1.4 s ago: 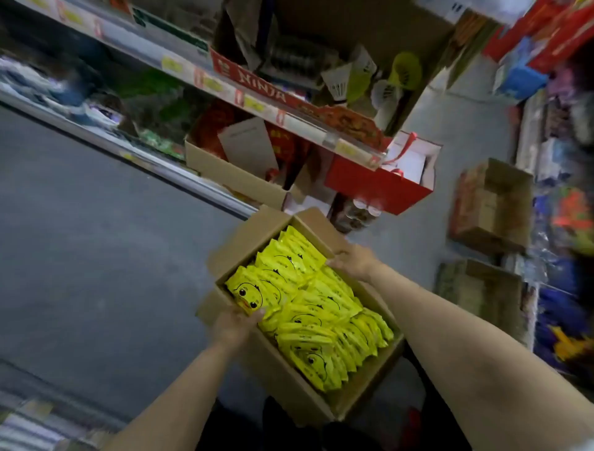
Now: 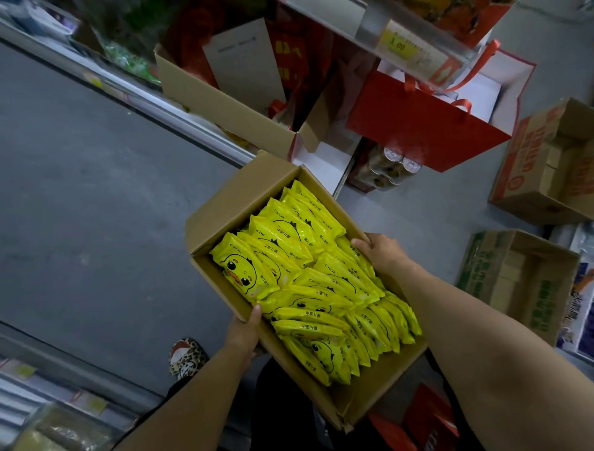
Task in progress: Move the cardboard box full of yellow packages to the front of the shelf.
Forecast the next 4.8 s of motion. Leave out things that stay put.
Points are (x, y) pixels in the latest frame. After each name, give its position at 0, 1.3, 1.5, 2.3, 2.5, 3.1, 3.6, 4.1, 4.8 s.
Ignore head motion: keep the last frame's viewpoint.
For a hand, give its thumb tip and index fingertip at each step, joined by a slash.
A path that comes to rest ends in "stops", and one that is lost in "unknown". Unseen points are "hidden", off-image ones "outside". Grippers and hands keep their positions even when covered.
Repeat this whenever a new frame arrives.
cardboard box of yellow packages: (308, 290) (149, 252) (67, 221) outside outside outside outside outside outside
yellow duck package: (239, 268) (53, 221) outside outside outside outside outside outside outside
left hand: (261, 306)/(260, 312) (66, 270)/(72, 281) outside outside outside outside outside outside outside
right hand: (352, 239)/(357, 243) (183, 181)/(198, 198) (72, 140)/(92, 155) outside outside outside outside outside outside

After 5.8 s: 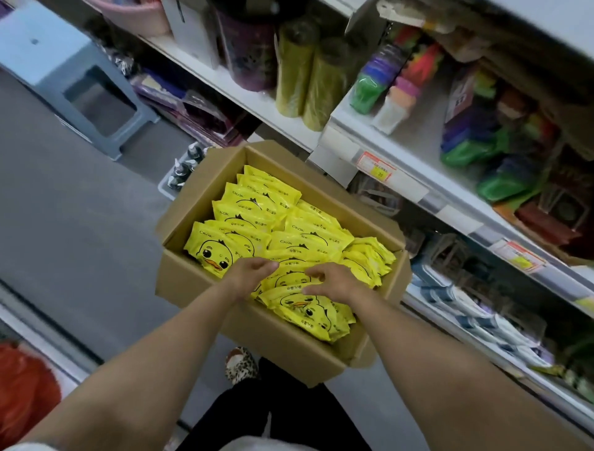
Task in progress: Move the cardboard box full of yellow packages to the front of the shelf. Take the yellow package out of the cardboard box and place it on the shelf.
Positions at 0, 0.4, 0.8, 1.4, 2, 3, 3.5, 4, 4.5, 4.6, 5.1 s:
yellow duck package: (290, 274) (292, 272) (290, 268) (293, 281) (310, 278) (577, 77) outside outside outside stops
yellow duck package: (304, 305) (309, 301) (308, 307) (337, 300) (368, 328) outside outside outside outside outside outside
left hand: (279, 265)/(275, 266) (282, 260)/(278, 259) (280, 257)/(276, 260) (299, 279)/(277, 270) (307, 275)/(289, 253) (549, 91)/(530, 65) outside outside outside outside outside
right hand: (300, 294)/(305, 275) (308, 291)/(317, 295) (315, 308)/(329, 298) (335, 308)/(343, 301) (369, 344)/(374, 326) outside outside outside outside outside outside

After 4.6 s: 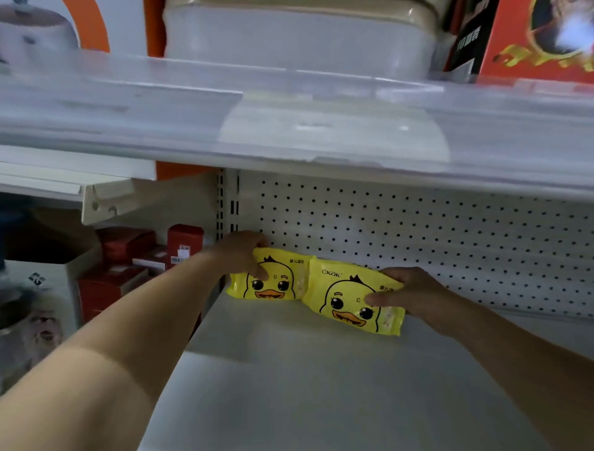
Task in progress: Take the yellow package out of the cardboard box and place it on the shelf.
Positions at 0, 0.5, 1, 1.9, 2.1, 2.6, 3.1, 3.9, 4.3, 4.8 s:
yellow duck package: (267, 276) (270, 271) (269, 266) (273, 243) (270, 242) hidden hidden hidden hidden hidden
yellow duck package: (354, 298) (349, 290) (342, 289) (278, 271) (276, 269) (274, 269) (278, 266) stops
left hand: (267, 280)/(266, 251) (267, 274)/(263, 244) (263, 281)/(262, 235) (263, 275)/(249, 246) (261, 273)/(244, 245) (255, 284)/(237, 244) (223, 419)/(196, 324) unknown
right hand: (367, 305)/(365, 287) (360, 294)/(358, 276) (352, 294)/(351, 277) (283, 279)/(297, 252) (285, 282)/(301, 250) (297, 292)/(317, 245) (274, 420)/(306, 325) outside outside outside

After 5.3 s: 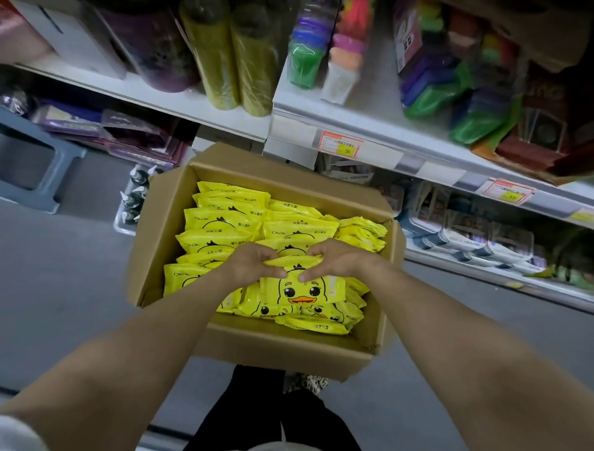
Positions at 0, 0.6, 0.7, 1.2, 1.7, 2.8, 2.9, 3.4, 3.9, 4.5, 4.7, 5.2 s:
yellow duck package: (303, 285) (352, 277) (358, 279) (410, 285) outside outside outside outside outside outside outside outside
yellow duck package: (295, 247) (295, 256) (295, 259) (317, 241) (408, 147) outside outside outside outside outside stops
left hand: (288, 275)/(282, 268) (300, 266)/(285, 237) (294, 270)/(283, 244) (324, 249)/(298, 219) (482, 218)/(355, 124) outside outside outside outside outside outside outside
right hand: (294, 280)/(304, 264) (353, 272)/(368, 251) (360, 276)/(368, 259) (414, 300)/(413, 282) (591, 221)/outside outside outside outside outside outside outside outside

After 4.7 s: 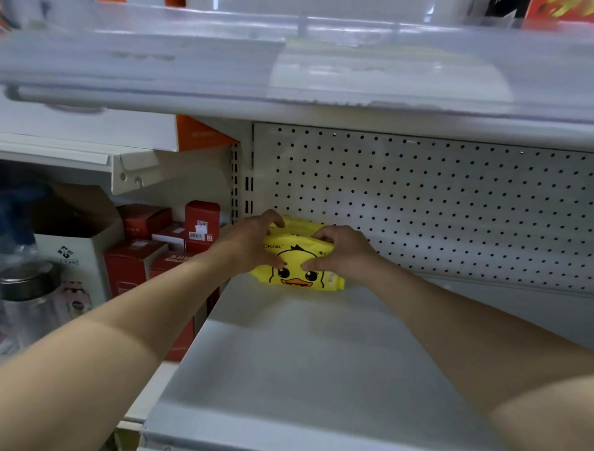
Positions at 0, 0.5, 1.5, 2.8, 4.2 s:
yellow duck package: (300, 263) (291, 258) (297, 241) stops
left hand: (285, 268)/(283, 225) (275, 265)/(253, 222) outside outside outside
right hand: (301, 268)/(310, 238) (301, 266)/(321, 227) outside outside outside

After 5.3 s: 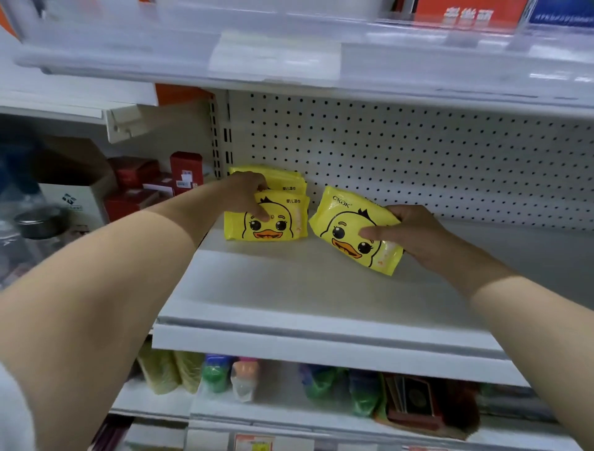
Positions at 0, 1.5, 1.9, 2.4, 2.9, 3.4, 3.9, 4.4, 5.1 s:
yellow duck package: (266, 218) (261, 190) (261, 190) hidden hidden hidden hidden hidden hidden
yellow duck package: (357, 231) (263, 219) (261, 220) stops
left hand: (266, 216)/(263, 192) (254, 221)/(245, 184) (249, 224)/(234, 179) (155, 335)/(150, 266) outside outside outside outside outside
right hand: (360, 238)/(365, 227) (273, 221)/(290, 188) (274, 228)/(297, 186) (214, 336)/(238, 267) outside/(178, 435) outside outside outside outside

